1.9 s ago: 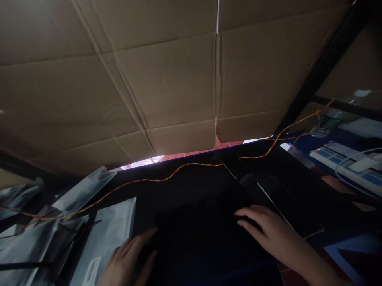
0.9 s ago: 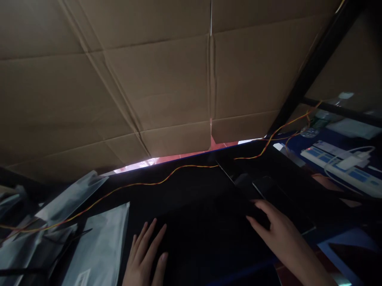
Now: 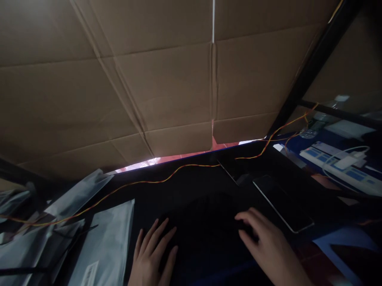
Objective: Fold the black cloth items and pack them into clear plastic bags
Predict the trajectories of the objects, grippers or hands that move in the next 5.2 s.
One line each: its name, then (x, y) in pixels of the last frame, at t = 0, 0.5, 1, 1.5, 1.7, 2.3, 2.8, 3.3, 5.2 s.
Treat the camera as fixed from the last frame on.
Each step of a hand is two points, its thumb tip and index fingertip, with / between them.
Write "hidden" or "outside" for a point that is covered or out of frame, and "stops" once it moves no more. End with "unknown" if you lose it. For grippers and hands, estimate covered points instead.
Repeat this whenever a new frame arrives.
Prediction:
black cloth: (203, 227) (207, 229) (195, 234) (194, 234) (197, 232) (200, 231) (185, 234) (189, 234) (193, 221)
left hand: (170, 247)/(176, 228) (170, 247)/(178, 229) (171, 248)/(179, 230) (172, 248)/(180, 230) (171, 249)/(178, 230) (177, 258)/(182, 233) (165, 254)/(169, 229) (182, 247)/(180, 241) unknown
right hand: (243, 225)/(235, 219) (249, 205)/(257, 197) (229, 227)/(217, 217) (214, 236)/(204, 214) (230, 225)/(220, 205) (232, 216)/(232, 217) (198, 256)/(185, 251) (207, 229)/(194, 220) (179, 259)/(169, 249)

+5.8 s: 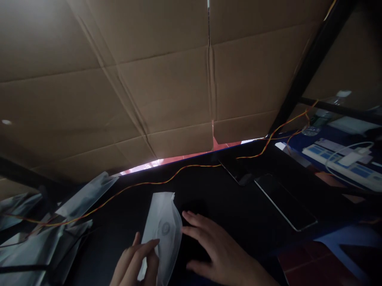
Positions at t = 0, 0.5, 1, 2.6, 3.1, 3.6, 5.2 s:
black cloth: (192, 242) (201, 245) (203, 238) hidden (192, 239) (190, 233) (182, 228)
frosted plastic zip bag: hidden (154, 244) (169, 242) hidden (183, 242) (180, 241) (175, 229)
right hand: (189, 271)/(181, 234) (221, 261)/(210, 248) (201, 261)/(187, 251) unknown

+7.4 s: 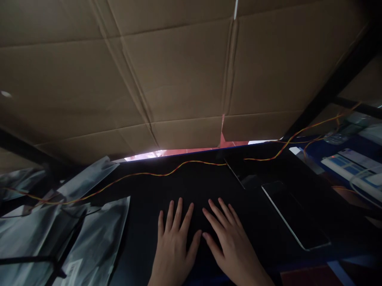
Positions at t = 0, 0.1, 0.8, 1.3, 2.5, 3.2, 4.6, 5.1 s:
black cloth: (98, 242) (98, 242) (135, 242) (162, 243) (176, 266) (191, 265) (224, 236) (207, 241)
frosted plastic zip bag: (97, 245) (97, 245) (136, 237) (160, 233) (173, 243) (189, 252) hidden (99, 237)
right hand: (208, 232)/(202, 210) (207, 232)/(202, 210) (207, 231)/(202, 211) (207, 232)/(202, 212) (194, 277)/(188, 280) (215, 233)/(211, 231) (218, 223)/(219, 200) (230, 234)/(223, 221)

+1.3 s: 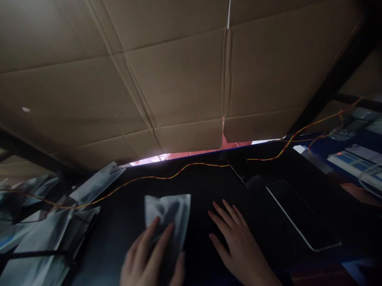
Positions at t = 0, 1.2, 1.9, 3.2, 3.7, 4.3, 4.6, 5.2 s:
black cloth: (167, 237) (180, 257) (194, 260) (223, 231) (208, 236) (209, 237) (215, 240) (204, 241)
frosted plastic zip bag: (166, 234) (179, 244) (195, 253) hidden (110, 239) stops
right hand: (213, 233)/(207, 214) (200, 276)/(195, 280) (220, 234)/(216, 233) (222, 223)/(223, 201) (234, 234)/(227, 221) (248, 224)/(241, 220) (275, 237)/(266, 215) (221, 214)/(223, 225)

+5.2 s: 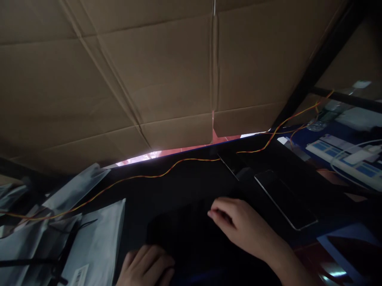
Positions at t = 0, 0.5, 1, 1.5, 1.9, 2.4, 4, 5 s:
black cloth: (194, 237) (192, 235) (188, 232) (194, 233) (193, 234) (195, 238) (201, 232) (206, 226)
right hand: (212, 207)/(214, 217) (211, 227)/(204, 187) (219, 252)/(208, 216) (231, 241)/(222, 212) (212, 223)/(204, 199) (214, 222)/(210, 193) (249, 225)/(242, 218) (256, 208)/(260, 206)

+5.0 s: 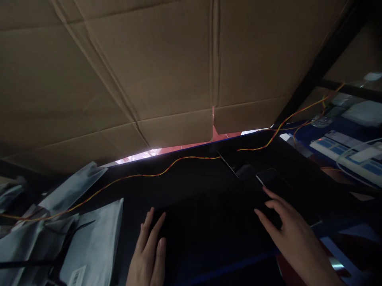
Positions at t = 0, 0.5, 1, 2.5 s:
black cloth: (206, 229) (194, 228) (203, 228) (181, 232)
left hand: (160, 240)/(164, 215) (164, 243)/(169, 219) (165, 241)/(170, 218) (156, 249)/(158, 225)
right hand: (259, 210)/(263, 207) (215, 240)/(207, 224) (244, 221)/(234, 208) (190, 249)/(175, 238)

